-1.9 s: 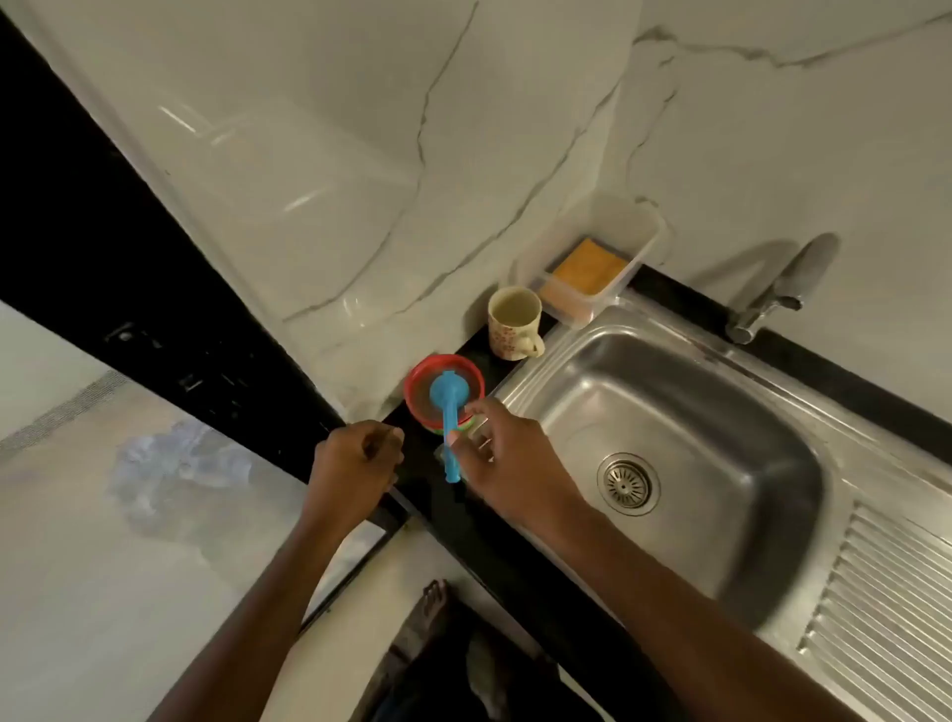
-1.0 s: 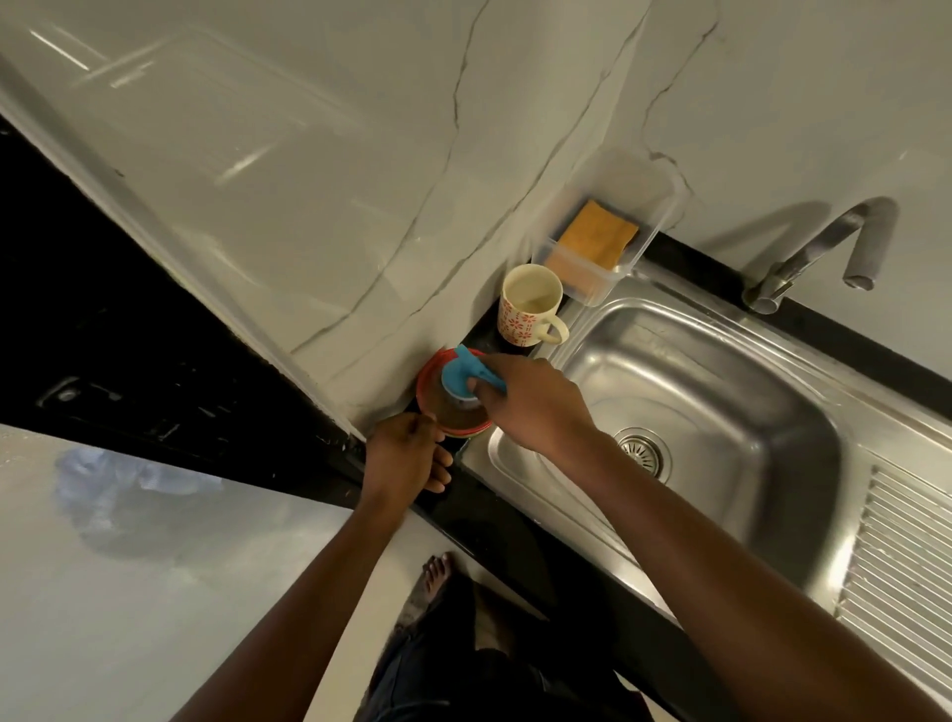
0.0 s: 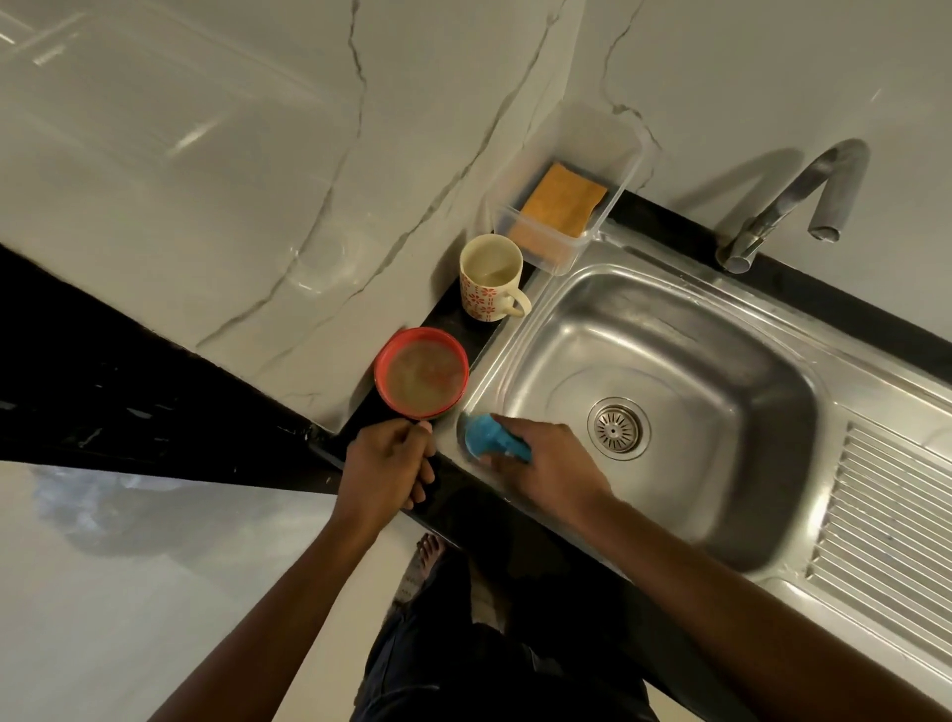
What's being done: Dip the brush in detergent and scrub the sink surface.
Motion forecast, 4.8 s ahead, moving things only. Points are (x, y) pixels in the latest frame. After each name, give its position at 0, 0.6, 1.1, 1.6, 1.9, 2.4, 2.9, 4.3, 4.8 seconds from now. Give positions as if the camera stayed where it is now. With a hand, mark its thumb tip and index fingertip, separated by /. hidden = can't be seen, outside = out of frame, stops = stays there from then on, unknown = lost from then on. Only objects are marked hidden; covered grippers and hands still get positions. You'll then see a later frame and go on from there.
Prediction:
blue dish brush: (489, 436) (495, 401) (491, 433) (538, 455) (620, 513) (622, 522) (640, 528) (856, 650) (879, 663)
left hand: (424, 426)/(429, 457) (437, 444)/(440, 468) (451, 443)/(452, 468) (482, 455)/(478, 483) (502, 470)/(498, 499) (539, 484)/(539, 510) (585, 501)/(582, 525) (709, 562)/(699, 591) (733, 565)/(722, 592)
right hand: (482, 456)/(487, 417) (483, 419)/(487, 404) (478, 459)/(487, 443) (525, 476)/(541, 479) (615, 537)/(626, 527) (619, 549)/(622, 529) (638, 553)/(640, 535) (858, 676)/(844, 619) (878, 689)/(872, 640)

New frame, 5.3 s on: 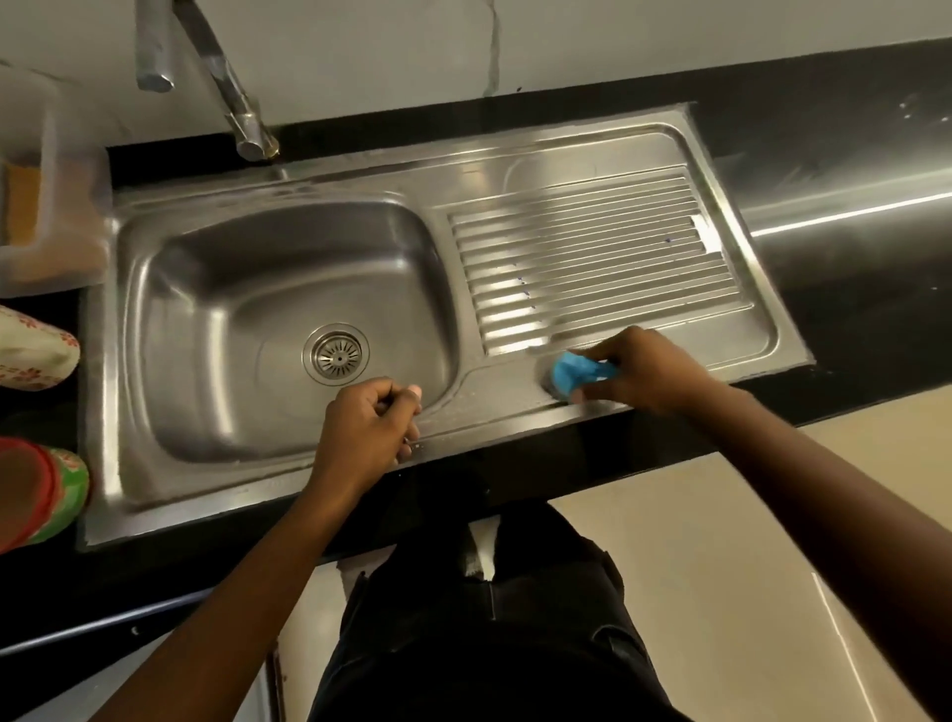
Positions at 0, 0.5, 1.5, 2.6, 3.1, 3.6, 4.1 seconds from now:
blue dish brush: (576, 372) (600, 367) (612, 361) (705, 318) (763, 288) (765, 285) (741, 287)
left hand: (412, 386)/(418, 413) (455, 371)/(462, 397) (530, 344)/(537, 368) (595, 330)/(600, 355) (608, 327)/(614, 351) (603, 323)/(610, 347) (595, 324)/(602, 348)
right hand: (574, 391)/(578, 366) (599, 387)/(601, 355) (617, 381)/(607, 341) (710, 336)/(704, 307) (762, 303)/(769, 273) (762, 298)/(769, 268) (741, 305)/(739, 273)

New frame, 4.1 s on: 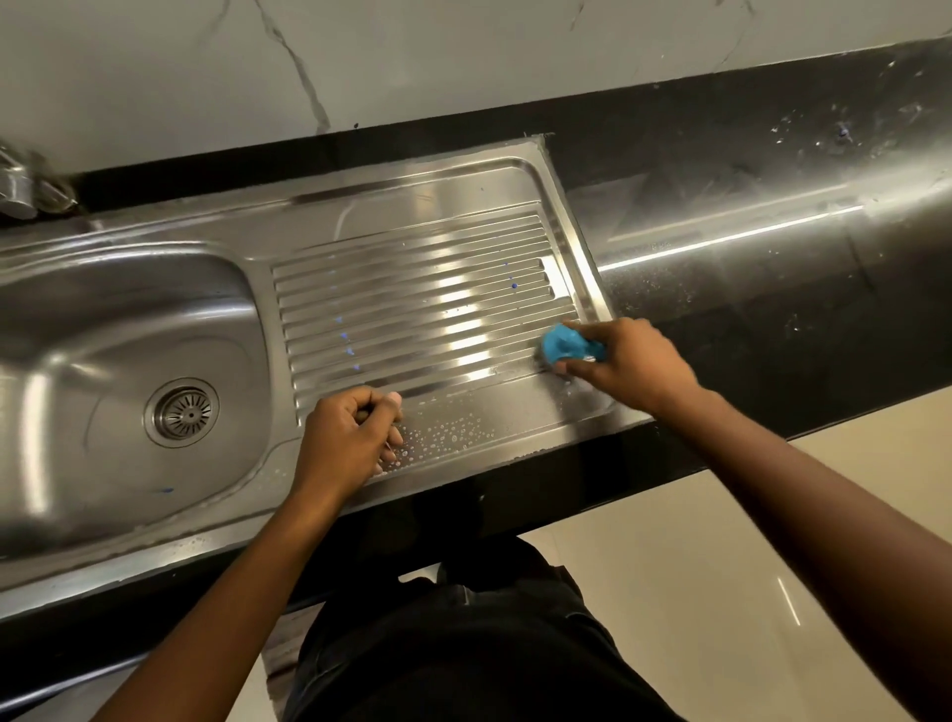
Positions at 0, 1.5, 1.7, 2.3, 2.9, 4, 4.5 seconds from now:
blue dish brush: (565, 344) (451, 370) (358, 400) (302, 401) (305, 385) (370, 351) (378, 367)
left hand: (393, 395)/(401, 422) (299, 415)/(308, 442) (283, 424)/(295, 449) (235, 438)/(247, 464) (229, 436)/(239, 463) (239, 412)/(251, 437) (253, 413)/(262, 440)
right hand: (559, 366)/(568, 327) (445, 389)/(452, 345) (356, 420)/(353, 369) (302, 420)/(296, 374) (299, 404)/(302, 352) (366, 370)/(366, 331) (370, 387)/(373, 344)

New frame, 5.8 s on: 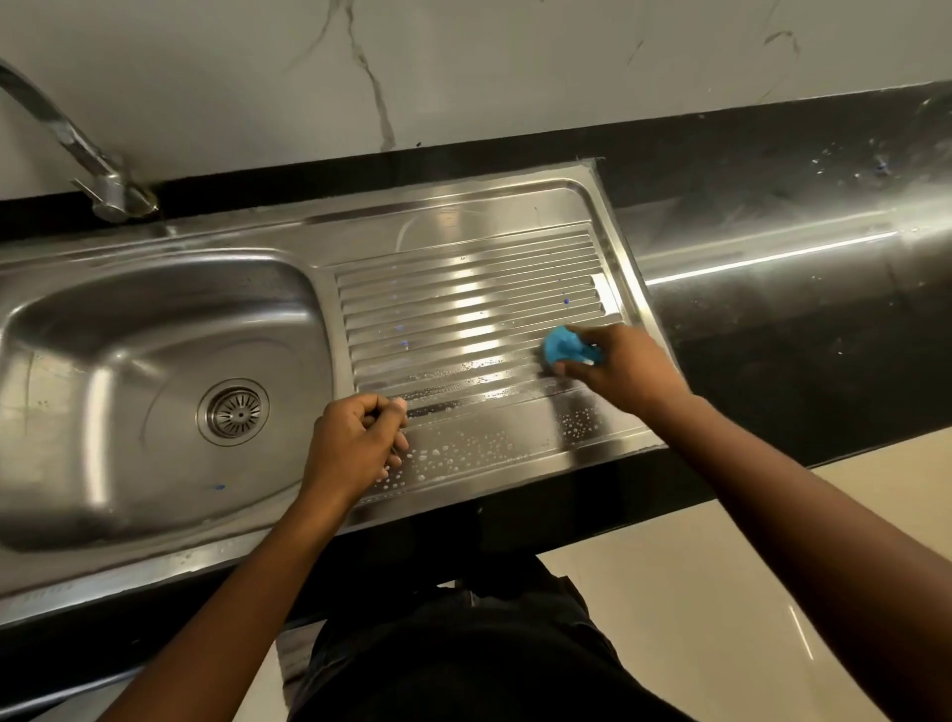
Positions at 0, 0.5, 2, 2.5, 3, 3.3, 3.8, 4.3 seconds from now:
blue dish brush: (567, 347) (552, 351) (628, 307) (638, 327) (555, 327) (593, 298) (553, 312) (456, 335)
left hand: (399, 401)/(406, 427) (421, 390)/(428, 416) (449, 378)/(455, 404) (453, 384)/(461, 407) (444, 393)/(454, 417) (402, 400)/(415, 423) (385, 403)/(396, 428) (355, 399)/(366, 424)
right hand: (555, 367)/(572, 332) (544, 368)/(557, 333) (620, 321)/(637, 291) (630, 343)/(641, 312) (552, 346)/(559, 310) (586, 315)/(601, 283) (548, 331)/(561, 297) (451, 354)/(456, 323)

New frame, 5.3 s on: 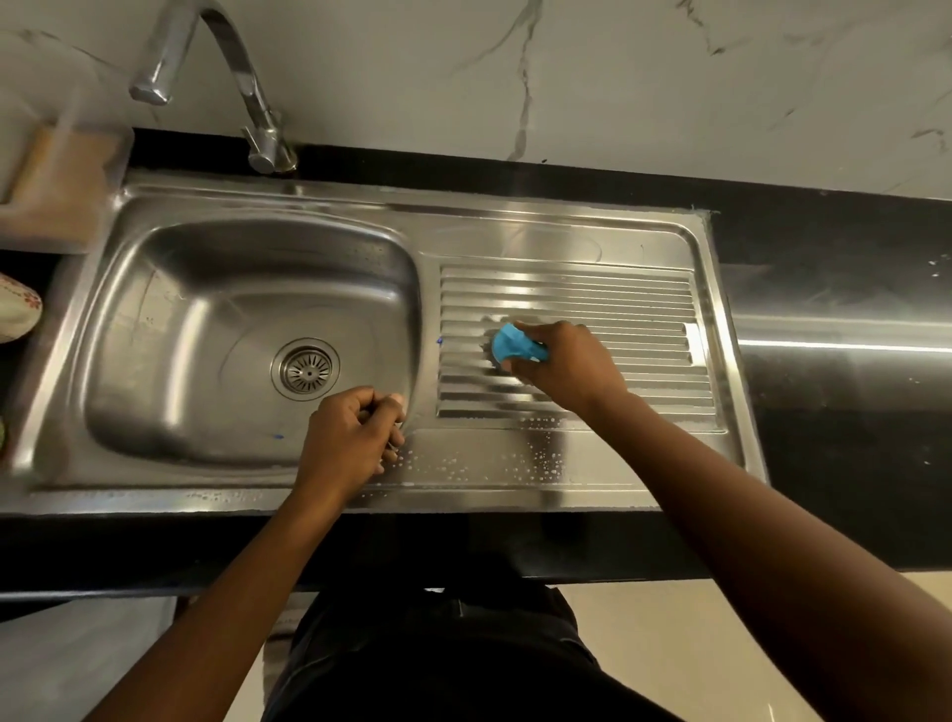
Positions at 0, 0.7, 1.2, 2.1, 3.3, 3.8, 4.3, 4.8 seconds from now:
blue dish brush: (515, 344) (256, 342) outside outside (439, 332) (437, 307) (494, 290) (564, 311)
left hand: (396, 397)/(400, 422) (216, 419)/(232, 447) outside/(21, 513) (1, 466)/(24, 493) (364, 363)/(366, 389) (374, 365)/(375, 393) (395, 367)/(395, 396) (425, 362)/(425, 389)
right hand: (505, 359)/(516, 319) (254, 337)/(267, 356) outside outside (436, 347)/(442, 316) (427, 319)/(440, 289) (480, 301)/(498, 282) (556, 321)/(569, 299)

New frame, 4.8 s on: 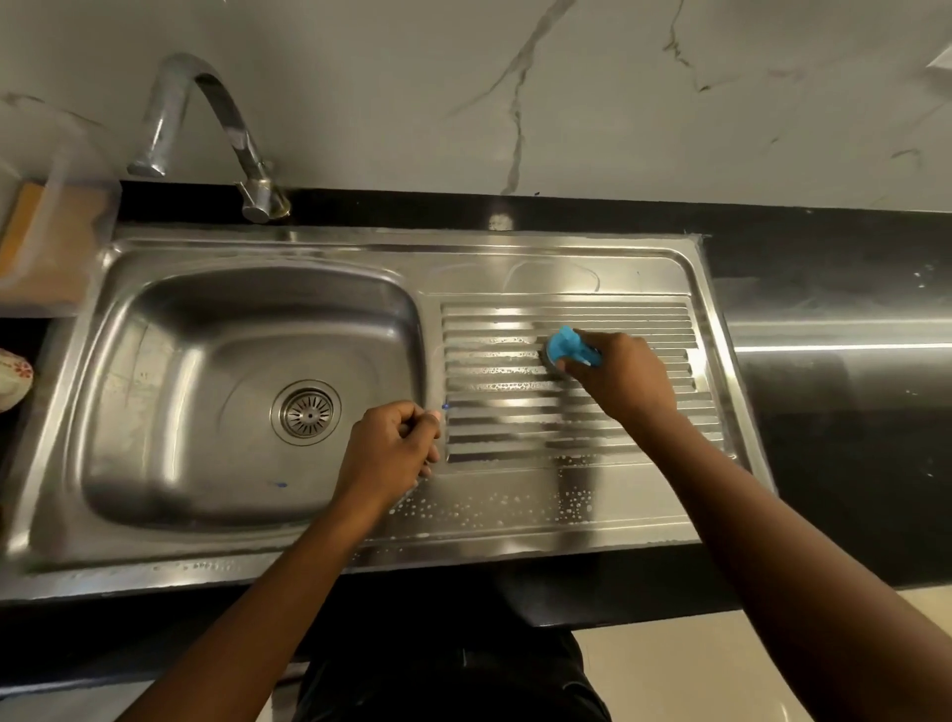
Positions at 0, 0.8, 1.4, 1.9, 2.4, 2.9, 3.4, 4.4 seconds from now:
blue dish brush: (568, 347) (600, 332) (645, 336) (684, 356) (645, 356) (658, 324) (718, 332) (641, 317)
left hand: (435, 412)/(437, 440) (478, 402)/(480, 428) (518, 403)/(522, 428) (544, 405)/(548, 430) (563, 401)/(567, 425) (564, 395)/(565, 418) (567, 389)/(568, 414) (556, 390)/(559, 414)
right hand: (562, 358)/(573, 335) (588, 340)/(607, 320) (633, 344)/(653, 323) (675, 364)/(695, 341) (641, 366)/(652, 341) (649, 331)/(661, 317) (704, 339)/(721, 325) (632, 330)/(643, 311)

